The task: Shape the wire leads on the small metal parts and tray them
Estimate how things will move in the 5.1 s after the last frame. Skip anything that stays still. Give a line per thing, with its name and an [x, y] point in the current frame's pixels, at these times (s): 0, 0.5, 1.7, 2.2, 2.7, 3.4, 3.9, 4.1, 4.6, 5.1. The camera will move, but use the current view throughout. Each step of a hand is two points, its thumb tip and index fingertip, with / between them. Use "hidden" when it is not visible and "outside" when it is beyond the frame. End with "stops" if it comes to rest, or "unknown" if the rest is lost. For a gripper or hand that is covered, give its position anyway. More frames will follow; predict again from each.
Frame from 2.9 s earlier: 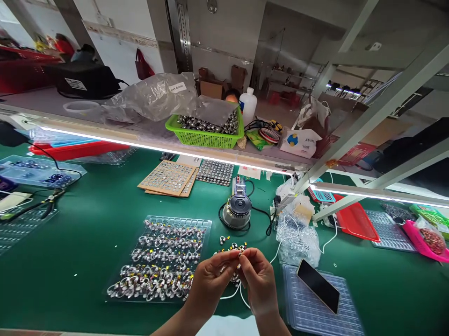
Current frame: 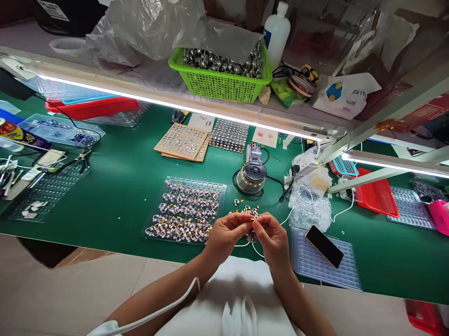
small metal part with wire leads: [253, 219] [253, 219] [254, 219] [254, 222] [252, 225] [251, 224] [247, 235] [239, 257] [249, 221] hidden
left hand: [253, 224]/[252, 219] [254, 224]/[252, 219] [254, 228]/[254, 220] [255, 227]/[249, 222] [252, 228]/[244, 229] [248, 229]/[251, 226] [247, 238]/[244, 240] [249, 250]/[243, 244] [179, 218]/[180, 217] [157, 228]/[156, 227]
right hand: [256, 224]/[256, 227] [256, 222]/[257, 226] [256, 222]/[256, 225] [258, 226]/[256, 218] [257, 227]/[256, 227] [254, 227]/[254, 227] [248, 239]/[248, 233] [249, 250]/[247, 236] [248, 220]/[247, 222] [254, 211]/[252, 205]

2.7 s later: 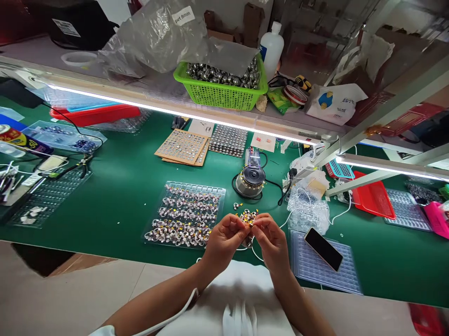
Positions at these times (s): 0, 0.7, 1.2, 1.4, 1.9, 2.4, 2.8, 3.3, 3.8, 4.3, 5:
small metal part with wire leads: [250, 226] [250, 225] [246, 236] [238, 257] [248, 224] hidden hidden hidden hidden hidden hidden
small metal part with wire leads: hidden hidden hidden hidden hidden hidden [158, 233] [174, 214] [241, 222] [254, 233] [261, 229]
small piece of yellow tape: hidden hidden hidden hidden hidden hidden [266, 184] [256, 189] [251, 217] hidden hidden
left hand: [251, 228]/[243, 230] [247, 230]/[250, 226] [246, 238]/[244, 240] [248, 250]/[243, 245] [179, 222]/[180, 221] [156, 232]/[155, 231] [158, 232]/[155, 233] [171, 214]/[172, 212] [240, 221]/[239, 217] [247, 237]/[254, 227] [251, 232]/[254, 228]
right hand: [256, 228]/[255, 228] [253, 228]/[253, 228] [247, 239]/[247, 233] [248, 250]/[246, 237] [247, 223]/[246, 225] [254, 213]/[251, 209] [267, 185]/[267, 185] [255, 187]/[255, 188] [253, 225]/[253, 218] [262, 230]/[263, 220] [257, 235]/[257, 221]

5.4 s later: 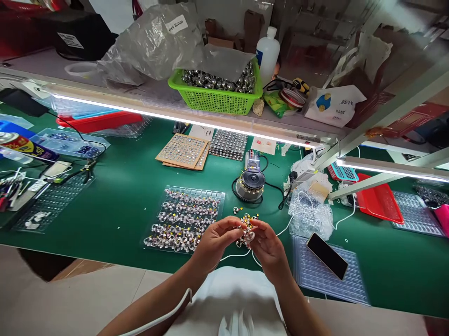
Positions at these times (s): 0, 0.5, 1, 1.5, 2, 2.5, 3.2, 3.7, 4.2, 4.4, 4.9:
small metal part with wire leads: [249, 235] [247, 240] [249, 238] [248, 233] [249, 231] [249, 232] [246, 237] [246, 236] [245, 245] [242, 262] [248, 220]
left hand: [242, 230]/[244, 229] [247, 237]/[251, 232] [247, 236]/[246, 233] [246, 236]/[251, 231] [247, 236]/[252, 232] [248, 240]/[250, 233] [244, 238]/[237, 235] [243, 241]/[242, 238] [245, 249]/[243, 248] [244, 258]/[240, 255] [226, 225]/[219, 228]
right hand: [251, 239]/[252, 223] [251, 247]/[251, 247] [251, 244]/[253, 247] [251, 235]/[251, 240] [252, 232]/[252, 237] [249, 231]/[251, 237] [252, 241]/[250, 236] [251, 238]/[249, 239] [247, 248]/[248, 246] [247, 256]/[242, 248] [249, 212]/[250, 216]

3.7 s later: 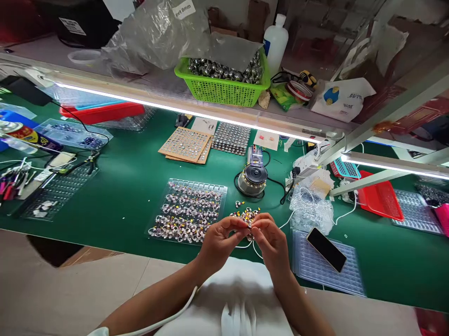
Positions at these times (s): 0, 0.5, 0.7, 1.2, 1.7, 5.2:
small metal part with wire leads: [250, 227] [249, 235] [246, 251] [250, 213] hidden hidden
left hand: [248, 231]/[246, 228] [249, 239]/[247, 238] [248, 247]/[243, 244] [229, 217]/[222, 220] [175, 222]/[173, 226] unknown
right hand: [255, 228]/[253, 230] [251, 238]/[251, 236] [251, 245]/[246, 238] [251, 206]/[252, 210] [265, 179]/[265, 185] unknown

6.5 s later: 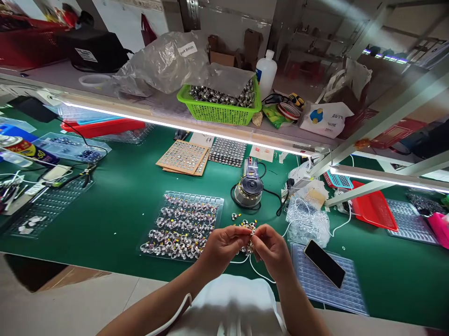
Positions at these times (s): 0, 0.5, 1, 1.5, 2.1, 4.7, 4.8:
small metal part with wire leads: [252, 233] [251, 232] [246, 233] [246, 234] [243, 245] hidden hidden
small metal part with wire leads: hidden hidden hidden hidden hidden [231, 223] [247, 225]
left hand: [250, 239]/[253, 235] [251, 241]/[252, 234] [246, 235]/[238, 233] [241, 239]/[242, 239] [242, 244]/[242, 243] [235, 226]/[234, 219] [242, 227]/[243, 221]
right hand: [253, 235]/[255, 242] [250, 231]/[253, 234] [253, 237]/[250, 234] [251, 235]/[248, 234] [247, 242]/[244, 240] [262, 224]/[259, 214] [260, 238]/[264, 215]

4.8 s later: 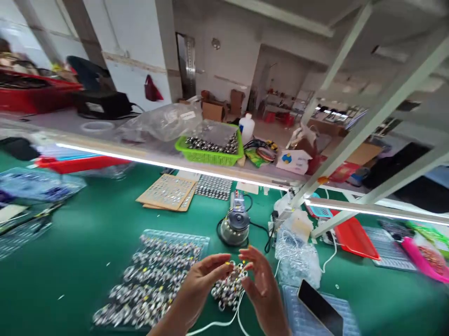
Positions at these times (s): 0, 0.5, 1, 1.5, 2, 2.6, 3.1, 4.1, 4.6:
small metal part with wire leads: [232, 266] [234, 280] [231, 288] [232, 288] [230, 283] [228, 282] [230, 286] [231, 277] [231, 277]
left hand: [226, 269]/[227, 261] [231, 286]/[234, 278] [230, 297]/[229, 283] [229, 295]/[231, 291] [228, 298]/[228, 290] [226, 278]/[228, 277] [233, 281]/[232, 276] [228, 283]/[233, 277] [226, 286]/[232, 280]
right hand: [245, 279]/[248, 252] [235, 290]/[238, 270] [235, 301]/[230, 290] [233, 294]/[234, 275] [231, 290]/[232, 275] [231, 288]/[235, 268] [232, 287]/[232, 291] [233, 279]/[233, 287] [231, 278]/[232, 288]

